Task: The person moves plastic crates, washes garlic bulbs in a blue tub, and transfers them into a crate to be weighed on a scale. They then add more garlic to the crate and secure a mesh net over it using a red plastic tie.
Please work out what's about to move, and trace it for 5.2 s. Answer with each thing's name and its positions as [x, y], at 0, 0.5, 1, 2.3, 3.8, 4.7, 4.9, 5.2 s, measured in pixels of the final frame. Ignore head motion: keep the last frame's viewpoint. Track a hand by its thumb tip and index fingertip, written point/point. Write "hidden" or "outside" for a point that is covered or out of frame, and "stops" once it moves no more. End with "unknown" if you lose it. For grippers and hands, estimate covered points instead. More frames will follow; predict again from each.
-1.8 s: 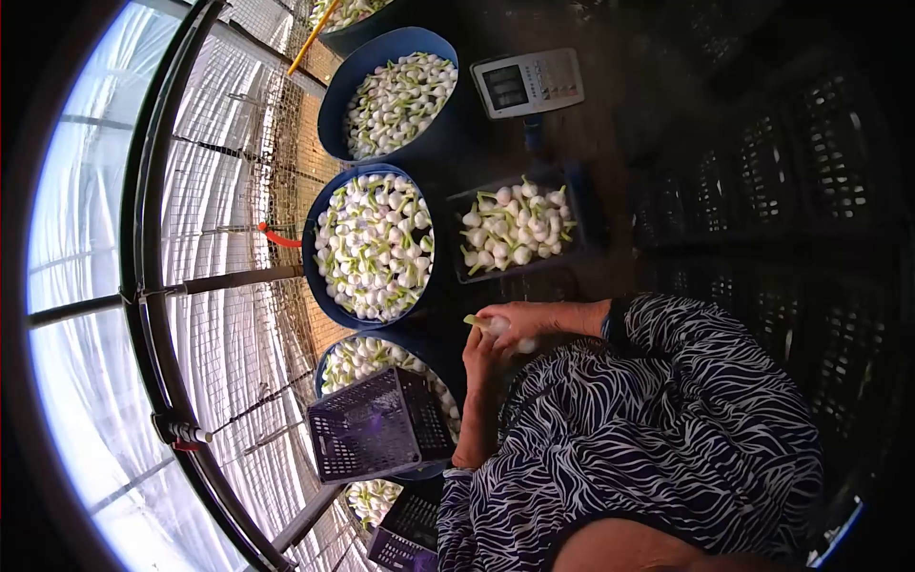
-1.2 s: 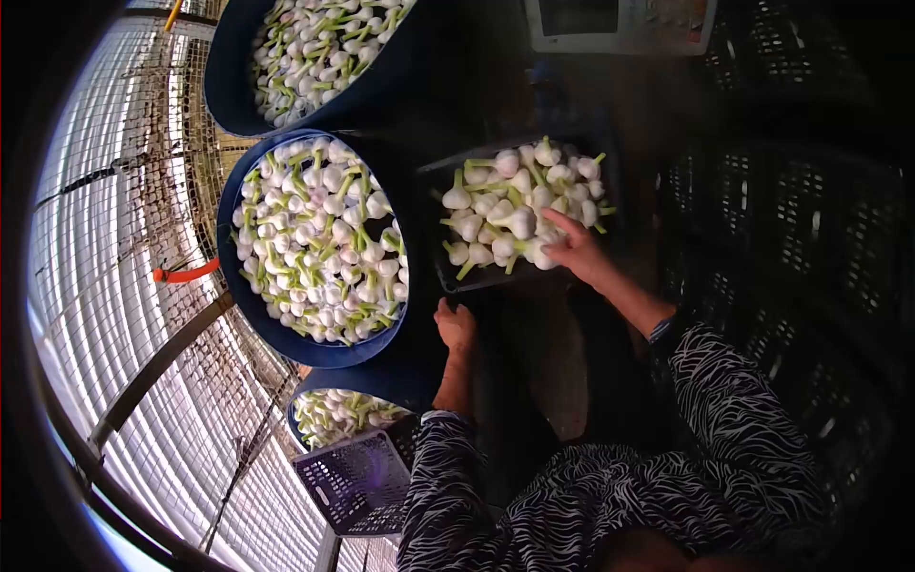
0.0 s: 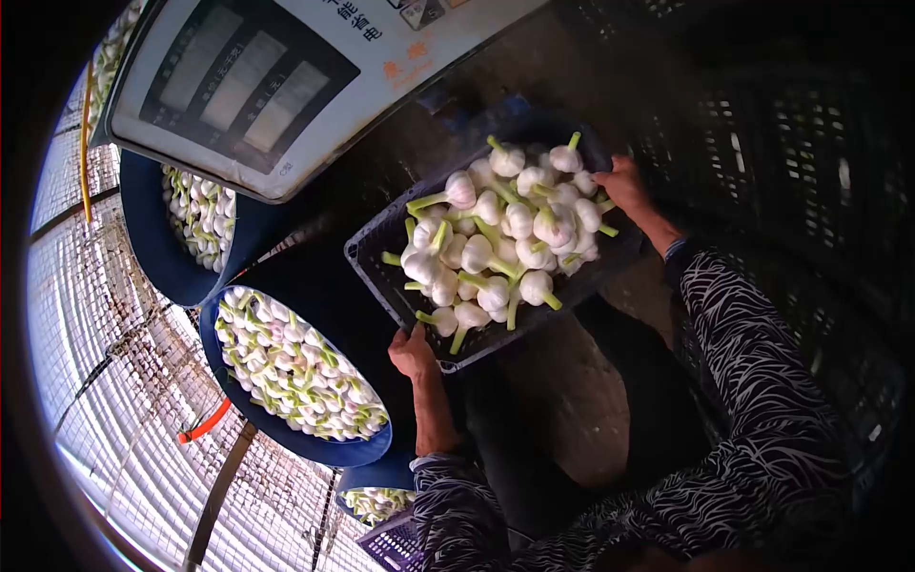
dark plastic crate of garlic: [497, 240] [504, 212] stops
large handful of garlic bulbs: hidden hidden hidden hidden [343, 367] [498, 221] [485, 222] [485, 222]
garlic bulb with thick green stem: hidden hidden hidden hidden [302, 373] [503, 215] [553, 193] [545, 258]
left hand: [422, 321]/[420, 321] [456, 306]/[424, 307] [388, 491]/[376, 477] [364, 499]/[359, 486] [299, 403]/[306, 386] [430, 264]/[428, 256] [430, 276]/[423, 272] [428, 328]/[428, 319]
right hand: [594, 175]/[601, 166] [616, 155]/[629, 129] [681, 393]/[684, 386] [453, 516]/[443, 451] [284, 372]/[293, 367] [497, 187]/[499, 196] [551, 168]/[557, 172] [548, 239]/[550, 229]

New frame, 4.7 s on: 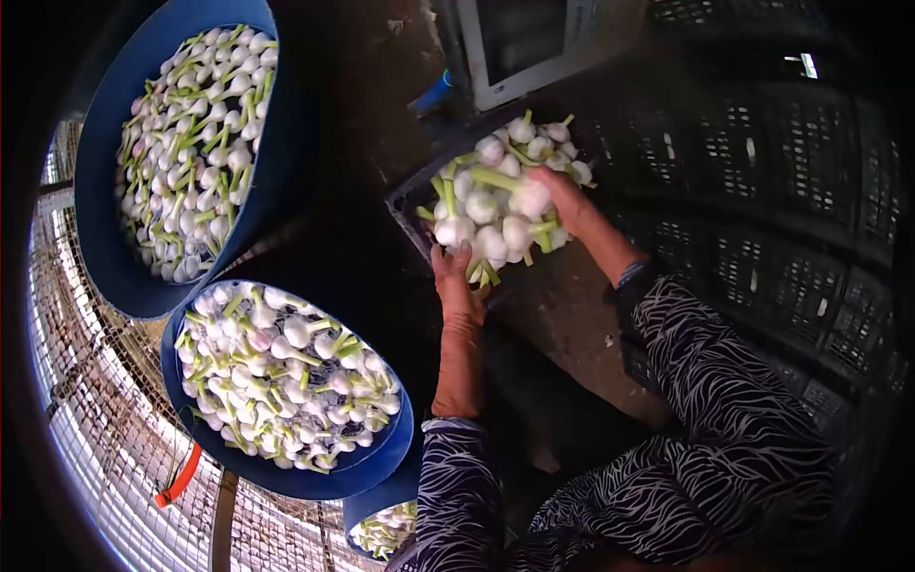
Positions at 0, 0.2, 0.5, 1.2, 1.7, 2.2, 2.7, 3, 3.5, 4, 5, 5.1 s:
garlic bulb with thick green stem: [529, 197] [562, 180] [565, 236] [501, 296] [481, 320] hidden hidden hidden hidden hidden hidden hidden
white garlic bulb: hidden hidden hidden hidden [504, 282] outside outside outside outside outside [387, 509] hidden
left hand: [464, 247]/[443, 244] [455, 262]/[433, 263] [449, 320]/[440, 313] [508, 291]/[491, 279] [498, 338]/[475, 313] outside outside outside outside outside [410, 506]/[405, 498] [433, 502]/[425, 497]
right hand: [529, 170]/[519, 181] [567, 156]/[560, 162] [570, 217]/[565, 211] [527, 221]/[536, 215] [539, 295]/[540, 297] outside/[633, 571] outside outside outside outside [410, 514]/[418, 503] [388, 505]/[391, 495]

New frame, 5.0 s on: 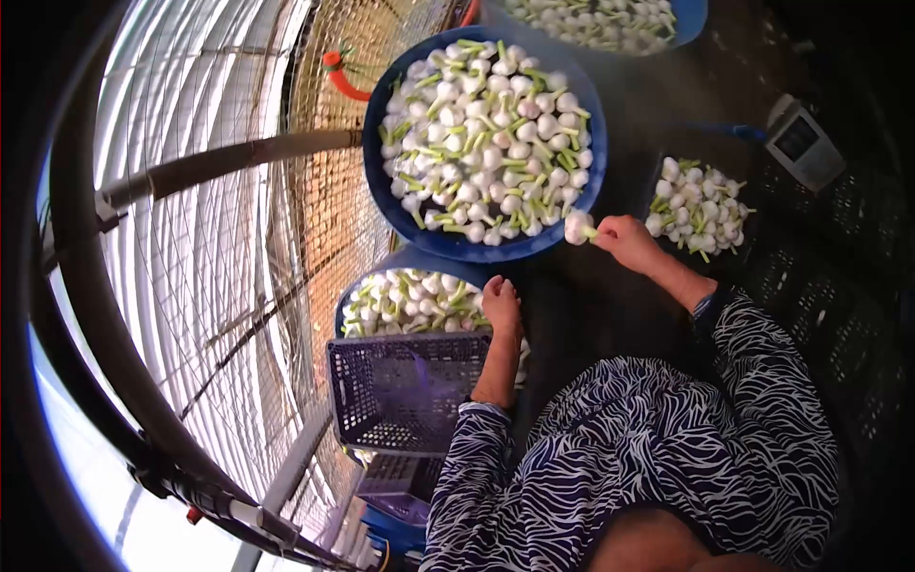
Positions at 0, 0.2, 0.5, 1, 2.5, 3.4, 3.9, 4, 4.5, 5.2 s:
white garlic bulb: hidden hidden hidden hidden hidden hidden [404, 314] [410, 317] [496, 311] [761, 258]
left hand: [508, 281]/[501, 277] [497, 309]/[487, 305] [473, 321]/[457, 334] [492, 340]/[466, 353] [514, 320]/[499, 323] [504, 330]/[484, 333] [509, 331]/[492, 330] [509, 330]/[492, 330] [496, 332]/[495, 331] [516, 335]/[504, 335]
right hand: [596, 240]/[605, 240] [562, 235]/[569, 233] [537, 264]/[541, 258] [530, 278]/[530, 271] [490, 335]/[492, 326] [424, 314]/[424, 304] [404, 309]/[406, 305] [413, 308]/[414, 305] [506, 296]/[499, 297] [772, 260]/[765, 252]

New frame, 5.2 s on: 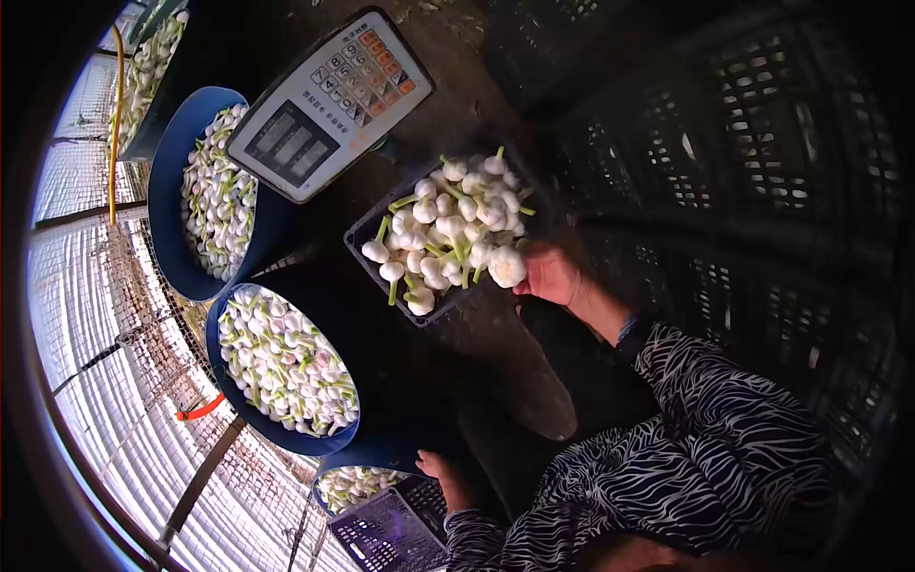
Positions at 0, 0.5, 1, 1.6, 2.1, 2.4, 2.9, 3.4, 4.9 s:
white garlic bulb: [506, 266] [501, 200] hidden hidden hidden hidden hidden hidden hidden
left hand: [424, 449]/[419, 453] [424, 432]/[411, 435] [407, 440]/[391, 443] [410, 434]/[391, 434] [410, 433]/[397, 428] [424, 432]/[416, 431] [391, 288]/[374, 281] [445, 272]/[413, 264] [463, 243]/[438, 230]
right hand: [529, 247]/[511, 250] [525, 196]/[516, 196] [524, 183]/[532, 176] [550, 278]/[552, 273] [523, 256]/[532, 243] [480, 221]/[480, 194] [503, 169]/[500, 153] [485, 168]/[468, 159] [460, 224]/[459, 219]

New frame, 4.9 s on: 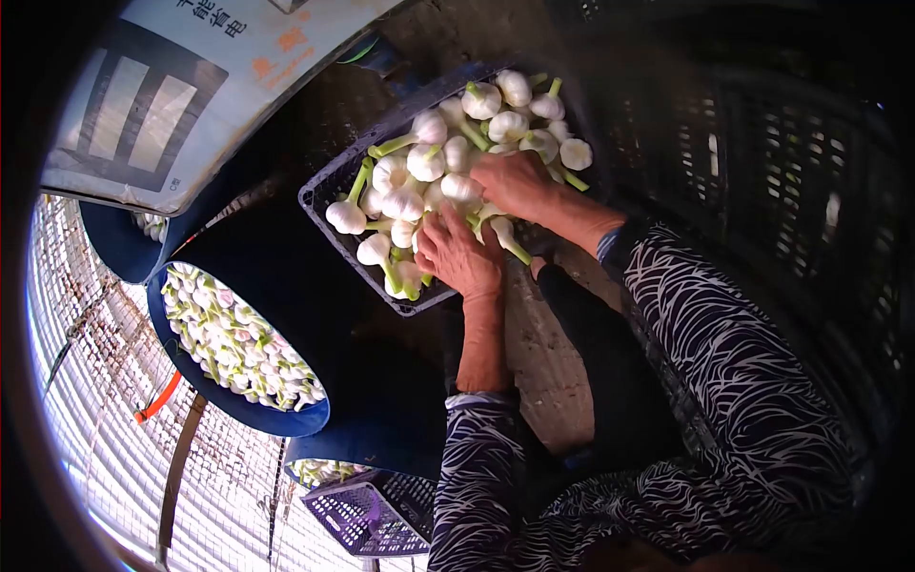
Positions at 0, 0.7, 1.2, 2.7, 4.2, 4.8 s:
dark plastic crate of garlic: [450, 186] [450, 186] [450, 186] [446, 189] outside outside
left hand: [486, 224]/[451, 202] [471, 210]/[458, 211] [472, 209]/[460, 211] [350, 251]/[362, 242] outside [653, 570]/[655, 558]
right hand: [484, 190]/[484, 182] [485, 188]/[492, 187] [487, 194]/[492, 191] [568, 128]/[573, 124] outside outside

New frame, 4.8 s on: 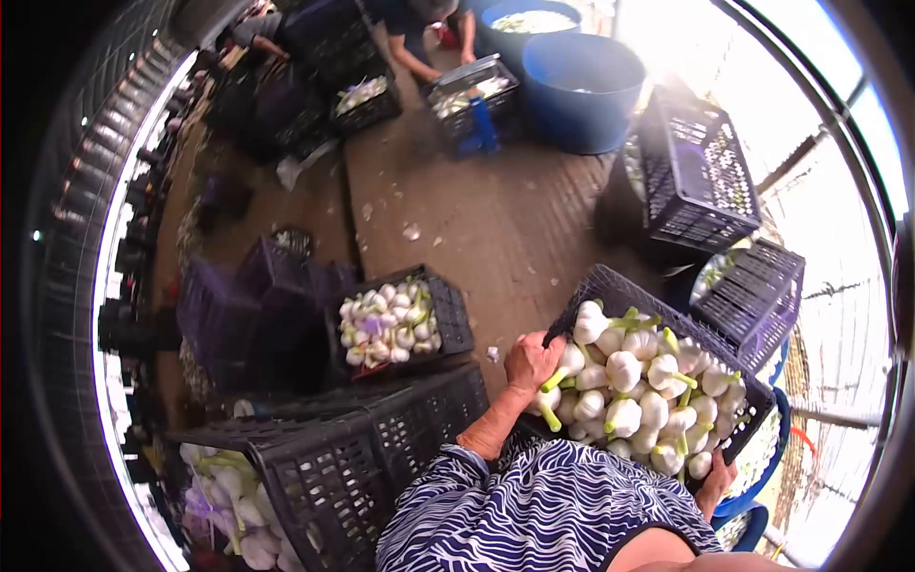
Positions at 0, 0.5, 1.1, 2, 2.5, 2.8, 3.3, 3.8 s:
dark plastic crate of garlic: [646, 386] [575, 295] [442, 252] [359, 286] [364, 291] [375, 293] [390, 301] [389, 303]
left hand: [564, 336]/[554, 342] [459, 296]/[455, 319] [369, 327]/[383, 342] [414, 347]/[421, 346] [417, 346]/[438, 345] [415, 344]/[434, 343] [416, 340]/[431, 336] [411, 342]/[424, 339]
right hand: [719, 449]/[719, 446] [687, 292]/[685, 294] [511, 166]/[516, 164] [321, 236]/[326, 232] [315, 250]/[320, 244] [298, 255]/[293, 252] [363, 376]/[365, 379] [358, 372]/[357, 372]

